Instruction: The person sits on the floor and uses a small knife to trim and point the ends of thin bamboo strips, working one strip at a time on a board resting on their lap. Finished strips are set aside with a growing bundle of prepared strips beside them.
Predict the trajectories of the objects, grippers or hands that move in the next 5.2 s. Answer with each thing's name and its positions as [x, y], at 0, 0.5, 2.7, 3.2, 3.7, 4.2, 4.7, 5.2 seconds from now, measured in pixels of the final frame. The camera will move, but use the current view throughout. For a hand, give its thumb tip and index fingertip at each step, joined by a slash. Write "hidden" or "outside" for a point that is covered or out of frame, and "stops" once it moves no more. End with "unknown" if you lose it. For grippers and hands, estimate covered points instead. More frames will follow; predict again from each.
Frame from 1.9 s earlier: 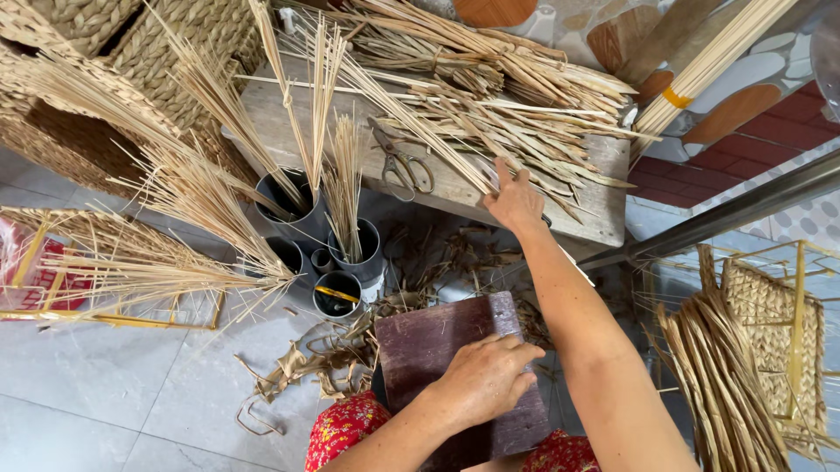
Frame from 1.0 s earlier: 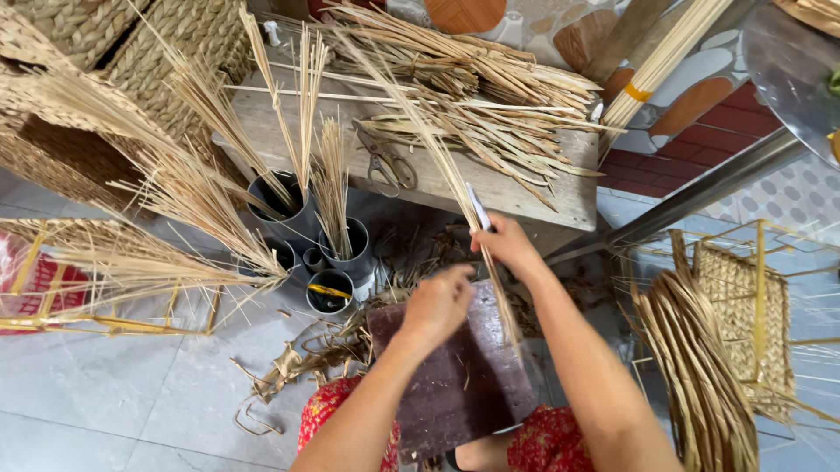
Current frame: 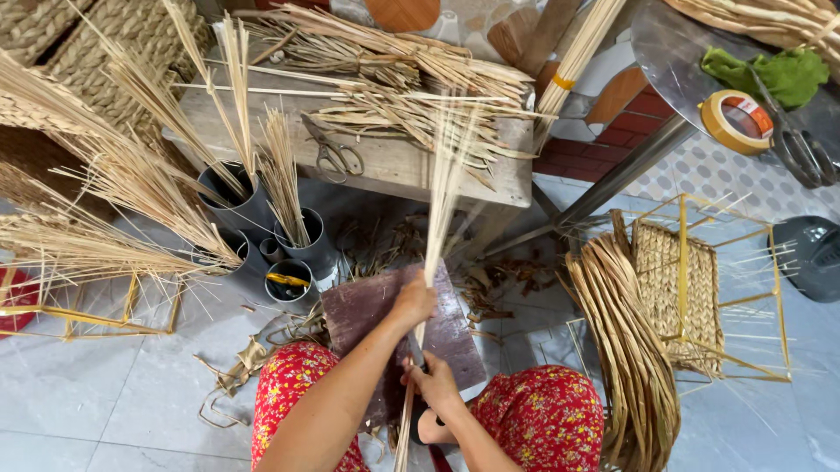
small black-handled knife: [417, 355] [416, 362] hidden hidden [426, 337] [423, 347] [420, 357] hidden
small bunch of wider bamboo strips: [289, 92] [289, 92] [289, 92] [307, 121] [330, 158] [361, 208] [366, 243] [375, 256]
left hand: [441, 281]/[435, 276] [438, 300]/[428, 280] [333, 91]/[333, 82] unknown

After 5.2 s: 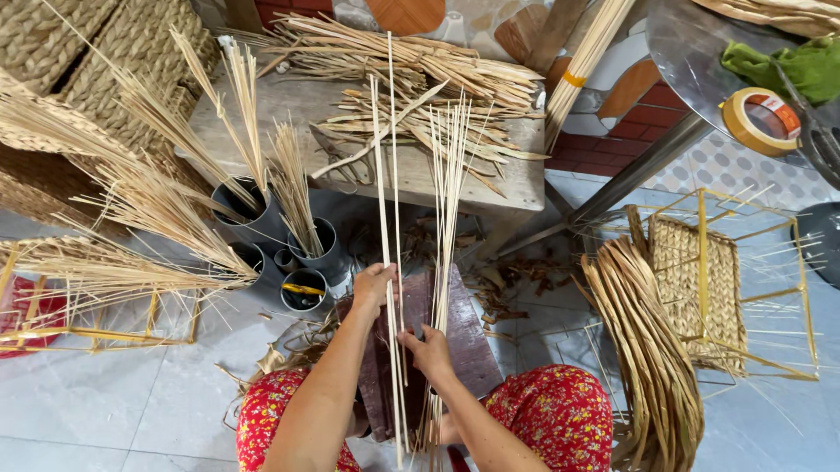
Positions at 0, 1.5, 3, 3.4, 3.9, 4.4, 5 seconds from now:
small bunch of wider bamboo strips: [391, 262] [382, 309] stops
left hand: [400, 253]/[404, 260] outside outside outside outside outside outside
right hand: [391, 321]/[394, 326] outside outside outside outside outside outside

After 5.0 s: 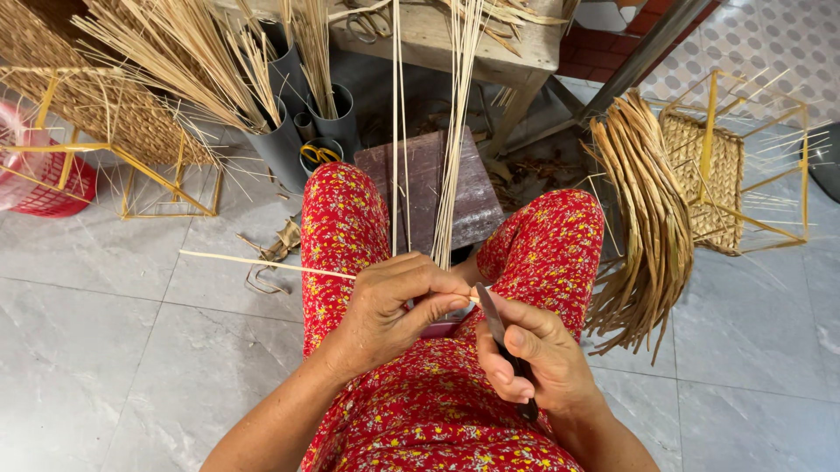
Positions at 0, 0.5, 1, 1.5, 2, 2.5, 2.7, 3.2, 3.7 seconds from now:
small black-handled knife: [503, 345] [507, 349] [512, 347] [508, 354] [510, 353] [513, 349] [513, 349] [515, 354] [488, 324]
long bamboo strip: [331, 273] [337, 275] [331, 274] [340, 284] [325, 283] [329, 279] [328, 283] [353, 280] [334, 286]
left hand: [462, 302]/[459, 290] [472, 310]/[471, 296] [476, 310]/[476, 300] [465, 316]/[465, 308] [473, 317]/[474, 308] [483, 317]/[481, 311] [493, 322]/[490, 317] [478, 322]/[478, 318] [450, 293]/[454, 281]
right hand: [520, 330]/[482, 294] [525, 335]/[492, 299] [528, 333]/[502, 305] [517, 338]/[493, 318] [522, 336]/[499, 320] [526, 330]/[508, 315] [527, 327]/[511, 317] [529, 336]/[498, 324] [495, 301]/[478, 295]

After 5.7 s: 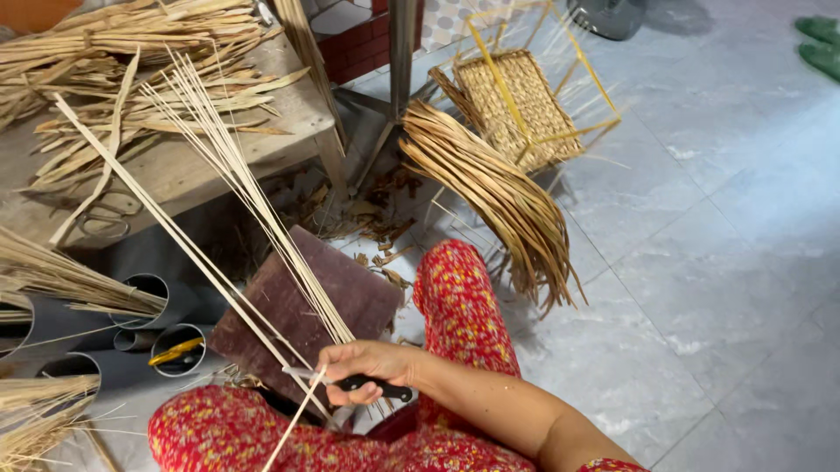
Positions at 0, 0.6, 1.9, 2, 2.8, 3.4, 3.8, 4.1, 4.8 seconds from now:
small black-handled knife: [352, 382] [445, 467] outside outside [722, 398] outside [416, 410] [431, 294] [404, 344]
long bamboo strip: [294, 420] outside outside outside [565, 220] [395, 362] [403, 356] [423, 330] [385, 365]
left hand: [268, 458]/[265, 443] [370, 465]/[375, 432] outside outside outside outside outside outside [381, 410]/[404, 412]
right hand: [332, 369]/[327, 375] [424, 437]/[403, 435] [475, 471]/[443, 461] [465, 466]/[437, 454] outside outside/[417, 456] [409, 412]/[415, 388] [437, 304]/[445, 282] [393, 356]/[400, 332]

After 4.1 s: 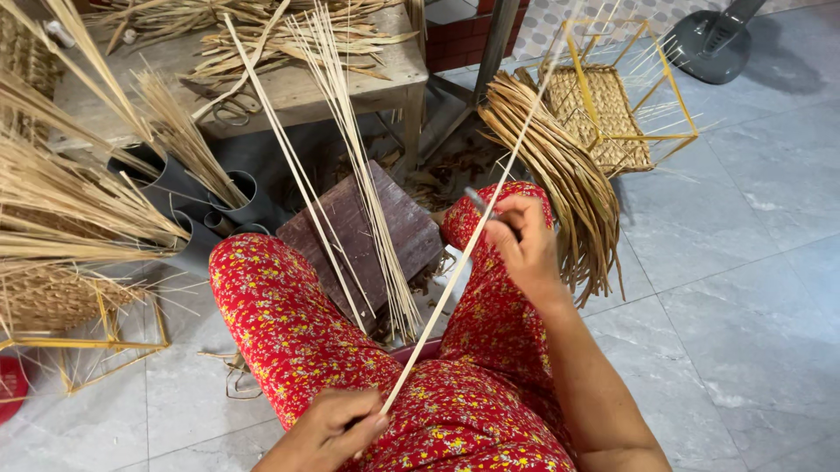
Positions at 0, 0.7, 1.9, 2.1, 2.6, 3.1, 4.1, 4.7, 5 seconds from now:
small black-handled knife: [488, 212] [456, 241] [463, 208] [502, 182] [479, 241] [455, 304] [562, 228] [564, 234] [569, 244]
long bamboo strip: [475, 236] [436, 252] [427, 294] [427, 309] [425, 306] [414, 280] [518, 261] [533, 261] [536, 266]
thin split bamboo strip: hidden hidden hidden hidden hidden hidden [301, 251] [297, 207] [294, 194]
left hand: [384, 419]/[367, 432] [424, 284]/[441, 300] [420, 317]/[434, 325] [412, 340]/[423, 351] [375, 380]/[391, 389] [416, 294]/[420, 289] [314, 182]/[322, 172] [291, 119]/[291, 121] [267, 78]/[273, 81]
right hand: [491, 222]/[503, 205] [443, 250]/[455, 228] [478, 217]/[475, 195] [506, 196]/[506, 175] [599, 169]/[589, 161] [428, 269]/[425, 267] [592, 181]/[585, 178] [576, 195]/[577, 184] [582, 201]/[583, 191]

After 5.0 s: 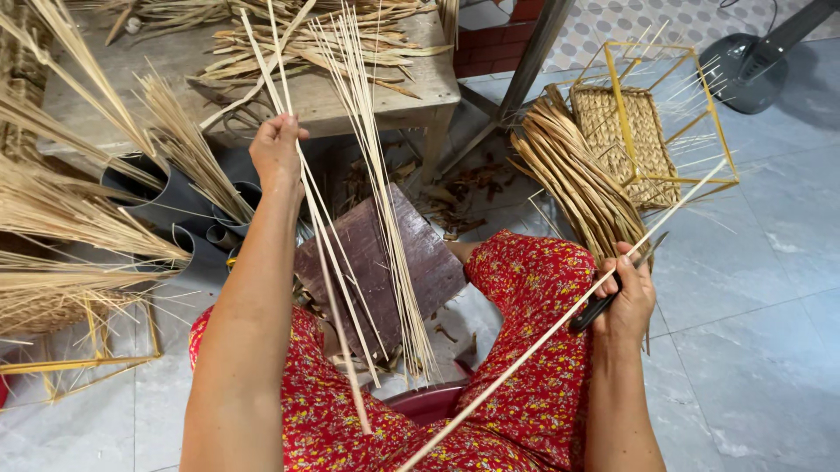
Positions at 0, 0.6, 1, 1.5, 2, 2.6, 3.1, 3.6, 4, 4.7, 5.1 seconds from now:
small black-handled knife: [605, 299] [603, 295] [583, 301] [599, 314] [459, 359] [472, 366] [642, 302] [463, 358] [488, 329] [544, 329] [499, 379]
long bamboo strip: [567, 317] [570, 305] [520, 307] [413, 323] [395, 427] [441, 362] [279, 396] [173, 408] [201, 400] [272, 471] [310, 465]
thin split bamboo strip: [312, 223] [335, 181] [339, 195] stops
left hand: [293, 97]/[298, 99] [327, 127]/[307, 100] [467, 231]/[472, 227] [326, 355]/[335, 337] [442, 380]/[473, 348] [463, 364]/[475, 332] [300, 383]/[318, 369] [39, 460]/[43, 461] [223, 406]/[241, 391] [417, 392]/[430, 371] [424, 408]/[433, 388]
right hand: [624, 255]/[625, 243] [616, 253]/[618, 245] [605, 250]/[605, 249] [620, 260]/[619, 259] [437, 376]/[438, 365] [450, 350]/[445, 332] [668, 267]/[656, 255] [440, 372]/[428, 335] [470, 336]/[479, 320] [512, 330]/[512, 316] [462, 382]/[458, 380]

